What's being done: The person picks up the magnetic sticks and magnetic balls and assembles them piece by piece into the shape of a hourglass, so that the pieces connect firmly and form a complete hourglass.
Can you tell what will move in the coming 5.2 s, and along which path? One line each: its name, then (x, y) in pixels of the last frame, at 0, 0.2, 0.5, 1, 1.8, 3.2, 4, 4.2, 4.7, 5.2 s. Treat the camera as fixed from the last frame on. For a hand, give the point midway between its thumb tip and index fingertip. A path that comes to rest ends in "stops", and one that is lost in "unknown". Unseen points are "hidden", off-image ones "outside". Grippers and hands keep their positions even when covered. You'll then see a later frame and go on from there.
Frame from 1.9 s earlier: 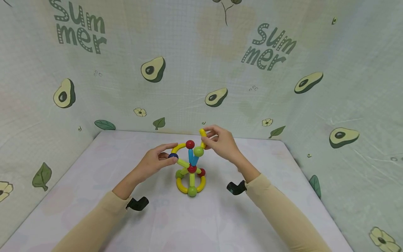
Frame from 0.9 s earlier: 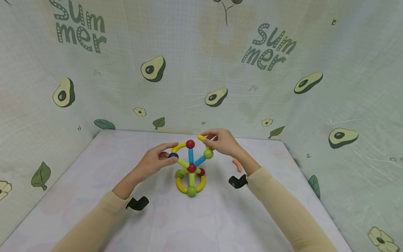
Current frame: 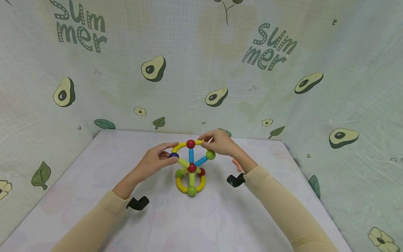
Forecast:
left hand: (178, 152) (179, 153) (178, 152) (182, 154) (186, 153) (189, 155) stops
right hand: (200, 144) (200, 144) (199, 143) (199, 142) (197, 143) (202, 144) (209, 143) (217, 144) (236, 154) (239, 162)

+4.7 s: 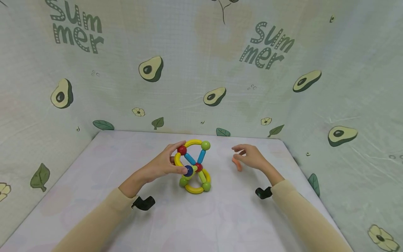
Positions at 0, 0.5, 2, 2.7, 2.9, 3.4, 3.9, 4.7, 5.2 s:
orange curved magnetic stick: (237, 164) (237, 164) (224, 155) (218, 153) (217, 153) (216, 155) (214, 156) stops
left hand: (187, 156) (187, 156) (187, 156) (187, 156) (186, 158) (189, 156) (191, 155) (194, 154) (196, 154)
right hand: (235, 154) (238, 161) (222, 156) (215, 150) (213, 148) stops

